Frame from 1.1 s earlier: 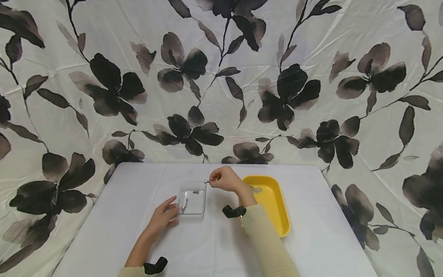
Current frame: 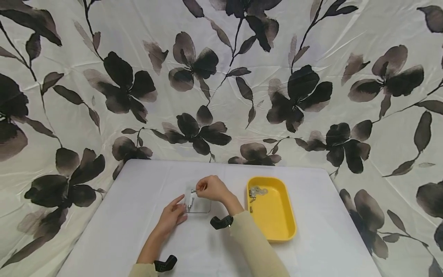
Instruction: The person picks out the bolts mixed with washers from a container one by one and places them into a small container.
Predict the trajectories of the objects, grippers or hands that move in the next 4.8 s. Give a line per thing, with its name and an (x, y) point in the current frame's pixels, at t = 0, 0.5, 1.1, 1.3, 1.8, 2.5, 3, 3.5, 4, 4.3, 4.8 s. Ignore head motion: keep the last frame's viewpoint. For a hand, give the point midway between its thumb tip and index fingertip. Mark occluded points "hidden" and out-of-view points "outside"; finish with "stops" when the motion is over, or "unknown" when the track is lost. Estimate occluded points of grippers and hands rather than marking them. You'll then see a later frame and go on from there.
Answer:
silver bolt: (195, 192) (205, 203) stops
left hand: (179, 199) (179, 200) (177, 189) (188, 186) (219, 191) (236, 200) (240, 202) (245, 207) stops
right hand: (192, 191) (190, 190) (203, 185) (210, 182) (231, 181) (245, 188) (248, 194) (248, 197) stops

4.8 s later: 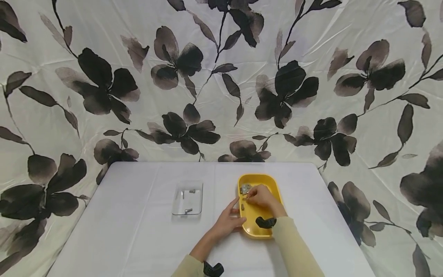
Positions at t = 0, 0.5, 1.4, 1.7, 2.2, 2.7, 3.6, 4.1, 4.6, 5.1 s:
silver bolt: (245, 199) (246, 191) (232, 174) (220, 172) (206, 175) (196, 183) (188, 192) (195, 200) stops
left hand: (236, 207) (231, 207) (179, 191) (166, 190) (165, 195) (167, 196) (170, 197) (170, 197) (169, 188) (195, 185)
right hand: (240, 198) (242, 193) (227, 175) (216, 172) (202, 175) (192, 184) (185, 191) (186, 189) (198, 185) (213, 182)

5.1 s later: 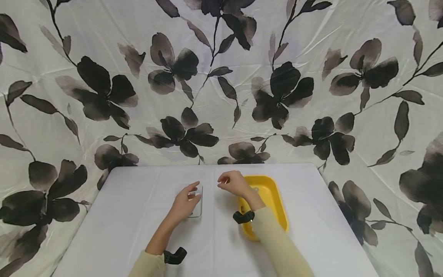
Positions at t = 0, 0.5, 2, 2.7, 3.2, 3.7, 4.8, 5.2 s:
silver bolt: hidden hidden (246, 196) (246, 197) (246, 195) (242, 188) (212, 187) (202, 189)
left hand: (194, 188) (219, 194) (235, 210) (235, 210) (234, 210) (212, 200) (167, 203) (168, 202)
right hand: (212, 184) (228, 184) (240, 195) (240, 197) (239, 196) (236, 188) (208, 187) (199, 189)

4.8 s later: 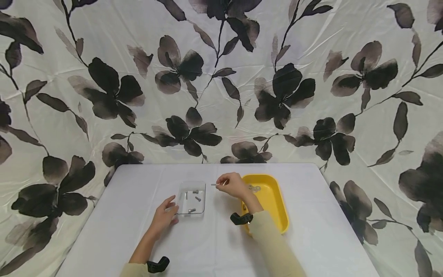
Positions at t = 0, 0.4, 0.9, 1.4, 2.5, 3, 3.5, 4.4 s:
silver bolt: (215, 185) (206, 186) (199, 190) (191, 195) stops
left hand: (171, 200) (172, 199) (174, 199) (173, 200) (173, 200) (190, 192) (217, 195) (237, 209)
right hand: (211, 185) (202, 186) (194, 190) (188, 194) (192, 190) (210, 182) (229, 181) (236, 190)

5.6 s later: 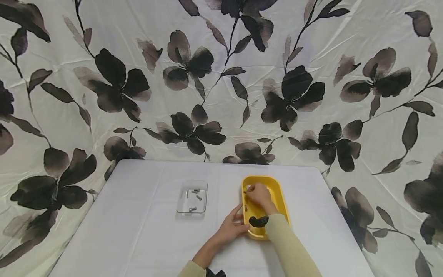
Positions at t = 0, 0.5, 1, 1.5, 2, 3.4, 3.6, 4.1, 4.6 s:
silver bolt: (246, 192) (247, 192) (248, 187) (242, 179) (230, 179) (202, 191) (200, 193) (197, 196) (200, 205)
left hand: (240, 213) (240, 212) (237, 210) (217, 203) (182, 196) (173, 201) stops
right hand: (241, 193) (241, 192) (242, 187) (237, 180) (225, 180) (197, 191) (195, 193) (191, 195) (190, 192)

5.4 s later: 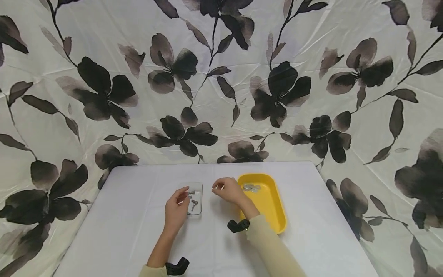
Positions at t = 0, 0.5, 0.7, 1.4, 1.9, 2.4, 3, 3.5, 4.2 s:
silver bolt: (242, 207) (242, 207) (242, 207) (242, 207) (243, 206) (242, 203) (243, 201) (243, 199) (235, 185)
left hand: (183, 191) (214, 195) (223, 200) (233, 210) (235, 211) (234, 212) (234, 213) (234, 212) (204, 209)
right hand: (206, 188) (227, 188) (232, 190) (235, 203) (236, 205) (235, 203) (238, 201) (238, 199) (229, 186)

